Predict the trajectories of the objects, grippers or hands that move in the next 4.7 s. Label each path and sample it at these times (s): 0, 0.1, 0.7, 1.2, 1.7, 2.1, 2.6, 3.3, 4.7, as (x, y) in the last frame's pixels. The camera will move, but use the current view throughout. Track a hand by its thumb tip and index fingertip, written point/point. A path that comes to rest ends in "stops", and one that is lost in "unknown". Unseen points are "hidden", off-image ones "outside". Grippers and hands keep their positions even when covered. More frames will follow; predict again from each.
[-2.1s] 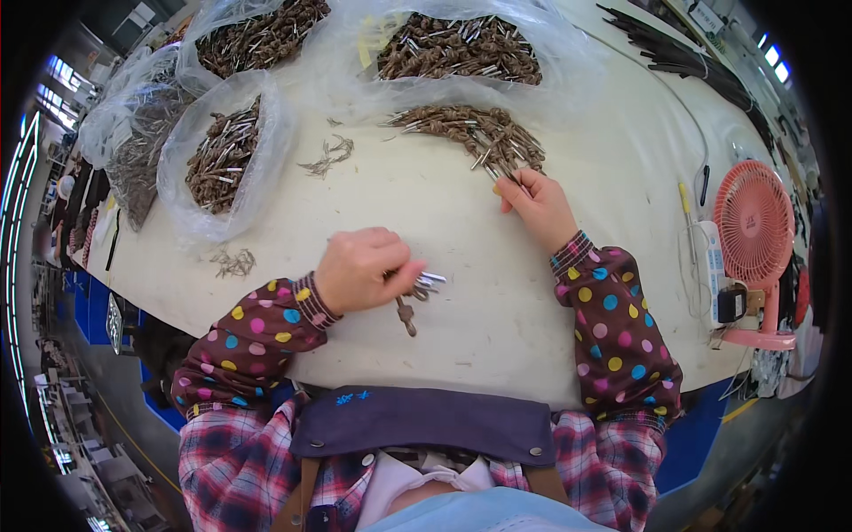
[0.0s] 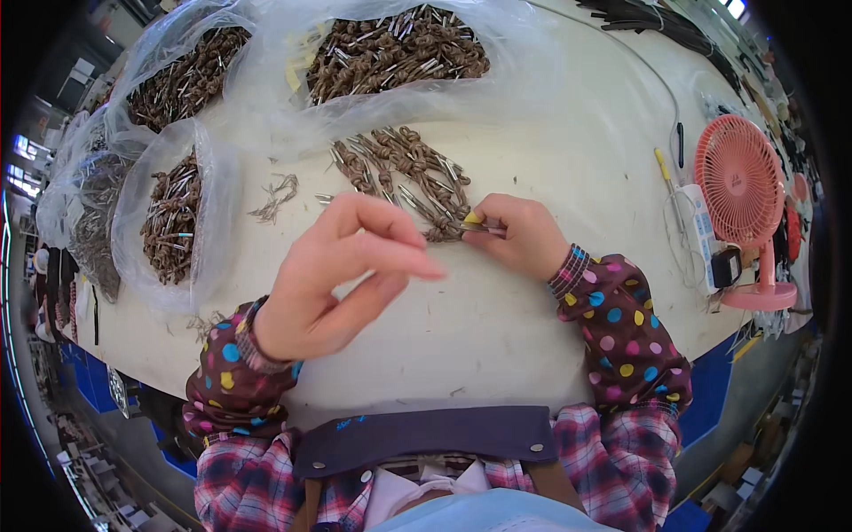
metal thread snips: (485, 229) (491, 222) (489, 226) (487, 228) (488, 239) (508, 221) (478, 209) (467, 227) (439, 231)
knotted brown cord with metal tips: (450, 234) (449, 229) (447, 232) (445, 234) (450, 241) (458, 231) (434, 221) (427, 235) (420, 235)
left hand: (411, 292)/(429, 278) (394, 473)/(396, 523) (372, 502)/outside (390, 513)/outside (354, 496)/outside (383, 359)/(391, 335) (406, 227)/(414, 202) (410, 223)/(410, 220) (410, 217)/(403, 225)
right hand: (472, 237)/(479, 225) (475, 232)/(481, 219) (475, 234)/(481, 222) (474, 238)/(481, 224) (480, 251)/(484, 227) (487, 236)/(483, 217) (454, 226)/(453, 208) (444, 235)/(448, 211) (438, 236)/(462, 228)

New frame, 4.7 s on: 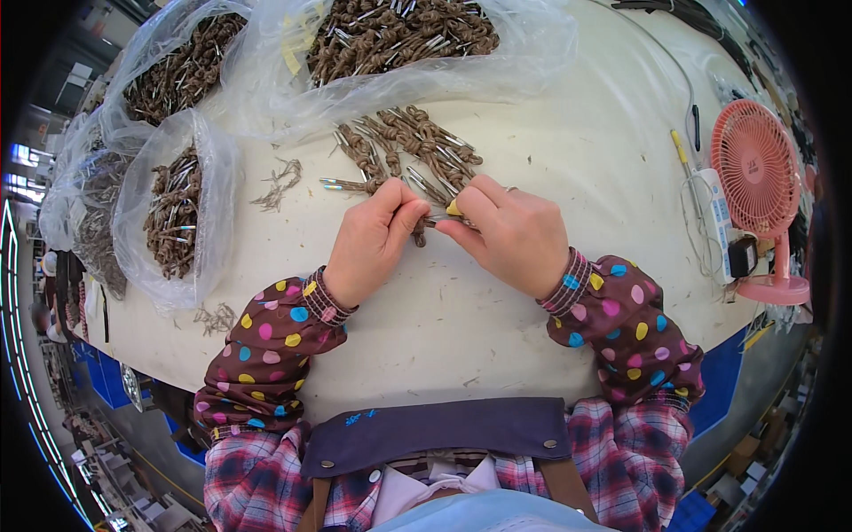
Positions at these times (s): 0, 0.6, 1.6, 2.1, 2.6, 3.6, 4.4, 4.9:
metal thread snips: (450, 218) (486, 204) (443, 213) (449, 223) (445, 225) (486, 245) (474, 218) (446, 219)
knotted brown cord with metal tips: (430, 222) (441, 210) (432, 220) (432, 227) (432, 230) (442, 282) (490, 349) (490, 349)
knotted brown cord with metal tips: (419, 237) (419, 237) (419, 237) (419, 237) (419, 237) (407, 182) (439, 219) (433, 225)
left hand: (419, 203)/(412, 212) (434, 223)/(427, 189) (421, 211)/(411, 211) (425, 216)/(417, 215) (424, 217)/(417, 217) (400, 213)/(386, 187) (423, 215)/(420, 211) (421, 209)/(420, 215)
right hand: (449, 223)/(473, 215) (463, 213)/(469, 202) (454, 235)/(478, 222) (451, 234)/(476, 222) (453, 236)/(479, 221) (474, 249)/(480, 221) (458, 230)/(465, 206) (451, 233)/(477, 224)

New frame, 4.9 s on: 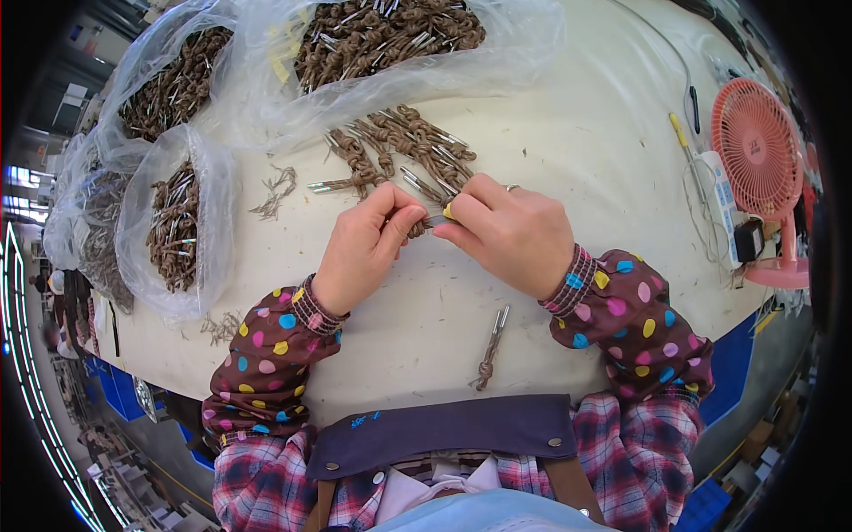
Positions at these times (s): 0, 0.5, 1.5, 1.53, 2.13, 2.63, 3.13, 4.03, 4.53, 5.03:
metal thread snips: (439, 218) (451, 215) (472, 205) (472, 206) (472, 203) (470, 218) (443, 218) (440, 226) (477, 202) (478, 199)
knotted brown cord with metal tips: (422, 226) (425, 222) (435, 220) (435, 220) (437, 215) (436, 221) (424, 220) (424, 230) (440, 204) (435, 208)
left hand: (414, 209)/(414, 215) (410, 205)/(411, 211) (420, 219)/(422, 205) (420, 219)/(421, 206) (393, 195)/(396, 179) (419, 215)/(414, 204) (413, 208)/(405, 209) (416, 213)/(410, 214) (382, 195)/(386, 169) (415, 216)/(427, 198)
right hand: (446, 232)/(471, 221) (449, 223)/(468, 209) (452, 216)/(462, 199) (452, 215)/(462, 199) (460, 212)/(468, 187) (454, 222)/(457, 190) (450, 231)/(471, 205) (450, 237)/(471, 219) (458, 214)/(472, 193) (456, 204)/(463, 197)

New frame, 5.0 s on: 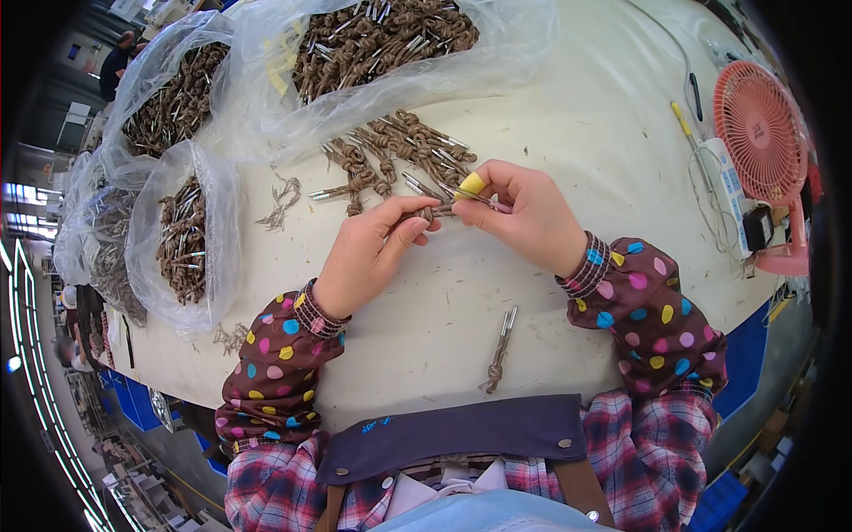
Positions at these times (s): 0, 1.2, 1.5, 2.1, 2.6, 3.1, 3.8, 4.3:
metal thread snips: (482, 201) (487, 189) (489, 187) (485, 191) (482, 205) (447, 212) (488, 194) (486, 198)
knotted brown cord with metal tips: (439, 211) (469, 341) stops
knotted brown cord with metal tips: hidden (432, 200) (441, 200) (437, 206) (438, 215) (430, 219) (447, 212) (445, 211)
left hand: (420, 221)/(431, 202) (392, 179)/(399, 184) (408, 199)/(410, 178) (423, 215)/(423, 190) (419, 204)/(413, 207) (423, 204)/(414, 208) (428, 209)/(418, 191) (436, 224)/(433, 196)
right hand: (461, 207)/(467, 200) (462, 200)/(458, 188) (464, 201)/(466, 202) (462, 202)/(467, 198) (457, 208)/(470, 192) (454, 225)/(481, 213) (459, 199)/(475, 187) (457, 209)/(464, 205)

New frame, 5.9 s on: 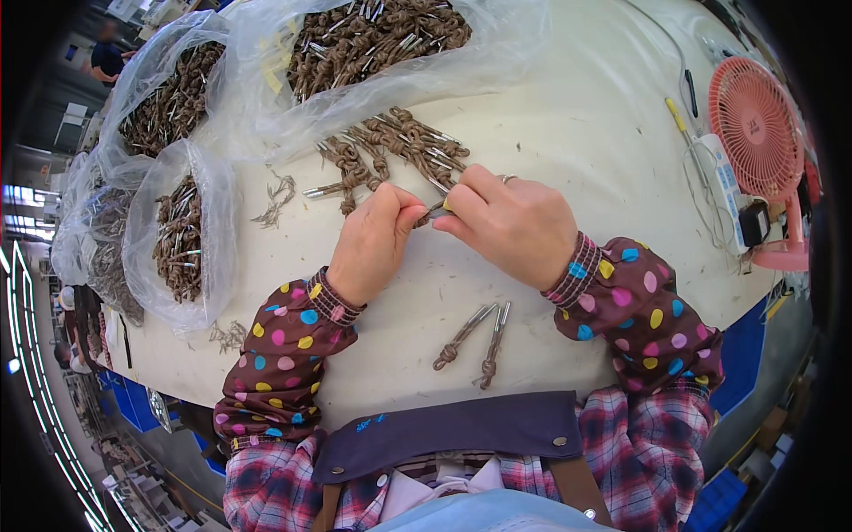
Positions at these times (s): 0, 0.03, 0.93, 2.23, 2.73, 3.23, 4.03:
metal thread snips: (438, 209) (438, 209) (476, 194) (478, 192) (479, 186) (471, 197) (436, 213)
knotted brown cord with metal tips: (425, 218) (425, 218) (439, 207) (461, 318) stops
knotted brown cord with metal tips: (337, 186) (337, 186) hidden (428, 191) (435, 198) (429, 212) (459, 314)
left hand: (420, 209)/(409, 204) (421, 209)/(409, 204) (353, 172)/(348, 158) (402, 200)/(403, 169) (419, 210)/(422, 187) (413, 199)/(406, 203) (418, 202)/(406, 204)
right hand: (448, 224)/(470, 212) (448, 224)/(471, 212) (456, 210)/(471, 187) (455, 197)/(462, 181) (455, 191)/(468, 209) (446, 201)/(464, 197) (446, 223)/(471, 214)

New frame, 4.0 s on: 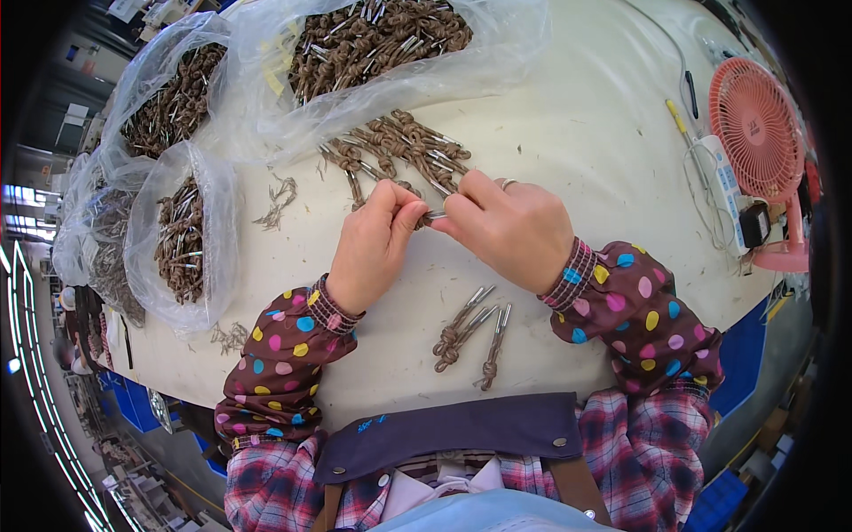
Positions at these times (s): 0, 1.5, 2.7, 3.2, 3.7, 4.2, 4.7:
metal thread snips: (437, 215) (463, 208) (441, 217) (451, 209) (461, 201) (472, 196) (495, 184)
knotted brown cord with metal tips: (425, 219) (431, 220) (429, 224) (428, 221) (435, 216) (436, 212) (441, 190)
left hand: (418, 205)/(407, 206) (423, 212)/(418, 201) (424, 214)/(412, 207) (420, 210)/(411, 206) (416, 207)/(408, 205) (413, 199)/(426, 189) (403, 197)/(408, 178)
right hand: (446, 226)/(471, 216) (455, 222)/(466, 198) (448, 229)/(474, 213) unknown

